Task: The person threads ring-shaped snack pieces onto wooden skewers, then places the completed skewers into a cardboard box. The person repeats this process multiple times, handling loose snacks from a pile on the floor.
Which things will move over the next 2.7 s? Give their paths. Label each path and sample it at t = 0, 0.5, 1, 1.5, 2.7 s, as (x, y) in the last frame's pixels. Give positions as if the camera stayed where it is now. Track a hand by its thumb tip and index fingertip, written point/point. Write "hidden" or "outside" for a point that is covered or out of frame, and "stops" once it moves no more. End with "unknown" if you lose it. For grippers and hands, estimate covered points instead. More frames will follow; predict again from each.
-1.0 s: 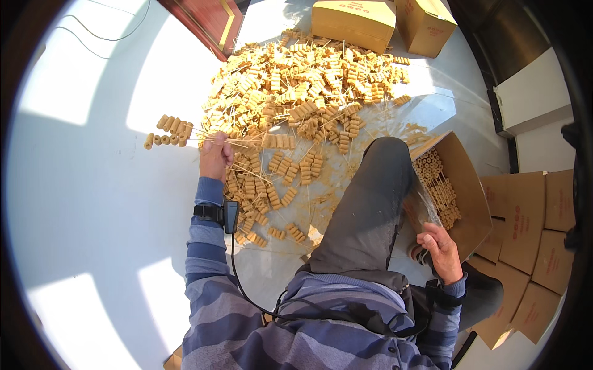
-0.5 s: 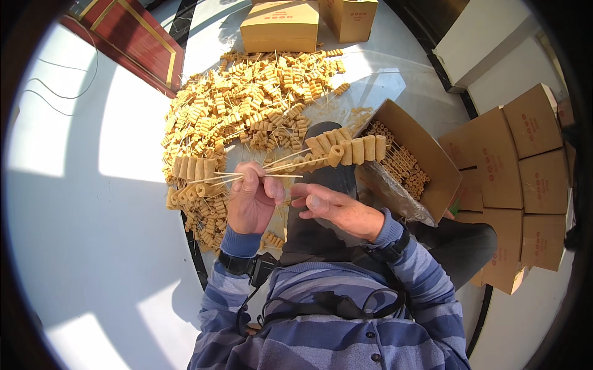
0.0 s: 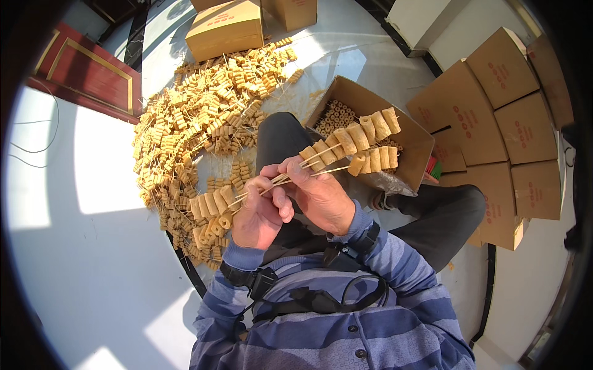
bunch of snack skewers: (298, 172) (294, 151) (307, 160) (346, 148) (359, 164)
left hand: (243, 186)/(268, 187) (300, 193)/(304, 207) (331, 183)/(326, 196) (295, 145)/(295, 132) (337, 159)/(325, 135)
right hand: (299, 160)/(277, 166) (328, 180)/(318, 191) (330, 198)/(325, 213) (357, 197)/(353, 207) (358, 205)/(347, 196)

